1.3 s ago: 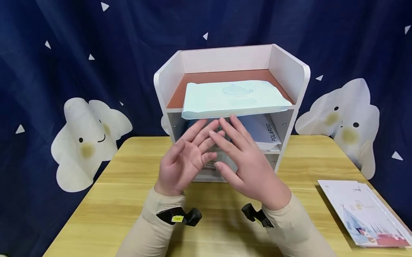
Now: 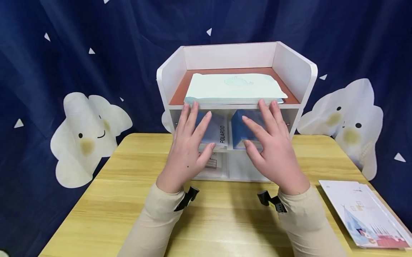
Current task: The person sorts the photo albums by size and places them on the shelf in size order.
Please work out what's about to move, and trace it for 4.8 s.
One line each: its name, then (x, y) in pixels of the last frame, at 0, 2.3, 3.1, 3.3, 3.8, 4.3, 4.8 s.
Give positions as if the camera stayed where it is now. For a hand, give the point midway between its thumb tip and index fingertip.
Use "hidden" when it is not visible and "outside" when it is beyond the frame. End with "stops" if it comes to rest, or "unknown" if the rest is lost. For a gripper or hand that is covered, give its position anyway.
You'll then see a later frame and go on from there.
small white album with tent illustration: (365, 213) (357, 212) (340, 215) (336, 216) (297, 217) (260, 215) (250, 214)
left hand: (210, 129) (226, 188) (222, 202) unknown
right hand: (246, 129) (333, 199) unknown

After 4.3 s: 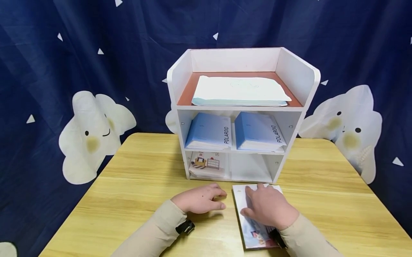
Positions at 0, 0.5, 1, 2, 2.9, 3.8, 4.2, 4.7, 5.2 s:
small white album with tent illustration: (263, 215) (252, 213) (256, 213) (250, 207) (244, 178) (250, 173) (250, 171) (249, 168) (248, 167)
left hand: (226, 202) (226, 202) (227, 205) (237, 206) (230, 180) (228, 179) stops
right hand: (244, 202) (238, 202) (277, 185) (276, 187) (264, 198) (282, 186) (253, 198) (246, 186) (246, 183)

